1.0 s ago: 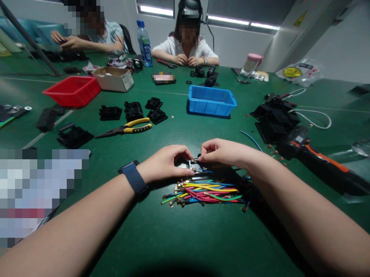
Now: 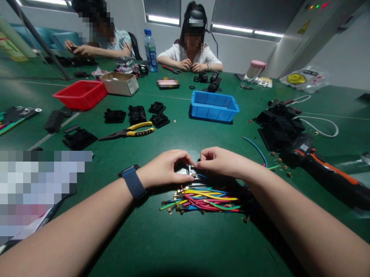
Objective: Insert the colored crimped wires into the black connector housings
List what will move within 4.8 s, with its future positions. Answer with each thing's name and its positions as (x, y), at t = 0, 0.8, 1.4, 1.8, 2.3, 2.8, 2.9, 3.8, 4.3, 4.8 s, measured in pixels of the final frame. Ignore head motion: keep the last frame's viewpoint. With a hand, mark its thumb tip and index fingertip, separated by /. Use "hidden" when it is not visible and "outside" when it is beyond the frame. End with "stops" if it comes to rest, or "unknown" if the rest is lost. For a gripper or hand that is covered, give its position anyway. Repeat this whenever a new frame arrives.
black connector housing with attached wires: (189, 172) (189, 173) (192, 173) (192, 173) (193, 175) (192, 178) (191, 178) (192, 178) (206, 143) (206, 133)
left hand: (194, 180)/(194, 167) (194, 181)/(194, 168) (191, 179)/(191, 168) (190, 177)/(191, 167) (192, 168)/(188, 168) (192, 166)/(187, 169) (191, 167)/(187, 169) (191, 167)/(187, 170) (177, 146)/(177, 149) (161, 138)/(163, 139)
right hand: (197, 166)/(206, 168) (199, 167)/(206, 170) (205, 168)/(202, 168) (211, 181)/(200, 172) (207, 180)/(195, 170) (205, 183)/(194, 171) (204, 186)/(194, 171) (203, 184)/(199, 175) (217, 153)/(216, 151) (213, 159)/(210, 151)

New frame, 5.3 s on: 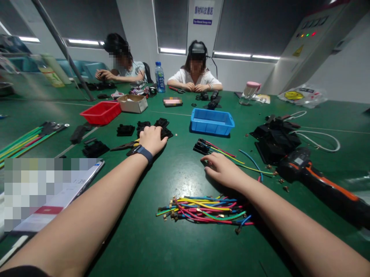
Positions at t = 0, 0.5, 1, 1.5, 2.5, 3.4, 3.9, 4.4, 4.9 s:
black connector housing: (165, 134) (182, 169) (185, 180) (185, 182) (185, 177) stops
bunch of colored crimped wires: (202, 210) (202, 210) (202, 210) (202, 210) (196, 208) stops
green crimped wire: hidden hidden hidden hidden hidden hidden hidden (219, 195) (216, 185)
left hand: (169, 137)/(163, 131) (181, 174)/(181, 162) (181, 187)/(187, 174) (179, 187)/(187, 175) (182, 184)/(187, 170) stops
right hand: (207, 168)/(201, 161) (208, 171)/(202, 164) (198, 190)/(201, 189) (198, 191)/(201, 191) (208, 222)/(207, 204) (206, 219)/(204, 205) (206, 207)/(209, 201) (215, 198)/(207, 194) (203, 185)/(200, 185)

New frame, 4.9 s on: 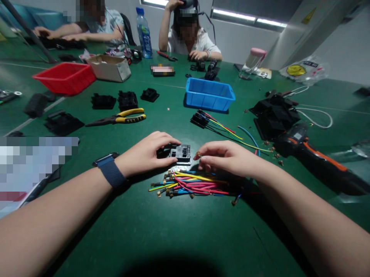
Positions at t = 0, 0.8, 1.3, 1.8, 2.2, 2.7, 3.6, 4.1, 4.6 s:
green crimped wire: (216, 161) (218, 155) (212, 172) (208, 170) (206, 169) (202, 168) stops
right hand: (201, 161)/(197, 162) (203, 150)/(197, 152) (198, 167)/(192, 168) (196, 194)/(199, 186) (199, 173)/(196, 178) (210, 172)/(205, 171) (218, 183)/(208, 175) (219, 195)/(216, 194) (214, 189)/(220, 192)

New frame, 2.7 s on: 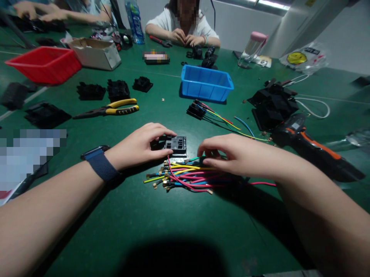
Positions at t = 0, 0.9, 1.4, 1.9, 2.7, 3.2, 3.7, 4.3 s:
red crimped wire: hidden hidden hidden hidden (243, 157) (246, 145) (233, 152) (236, 156)
right hand: (206, 163)/(201, 162) (214, 174)/(204, 167) (216, 186)/(213, 185) (211, 180)/(216, 183) (197, 148)/(198, 150) (189, 141)/(188, 140) (185, 145)/(182, 145) (187, 146)/(181, 145)

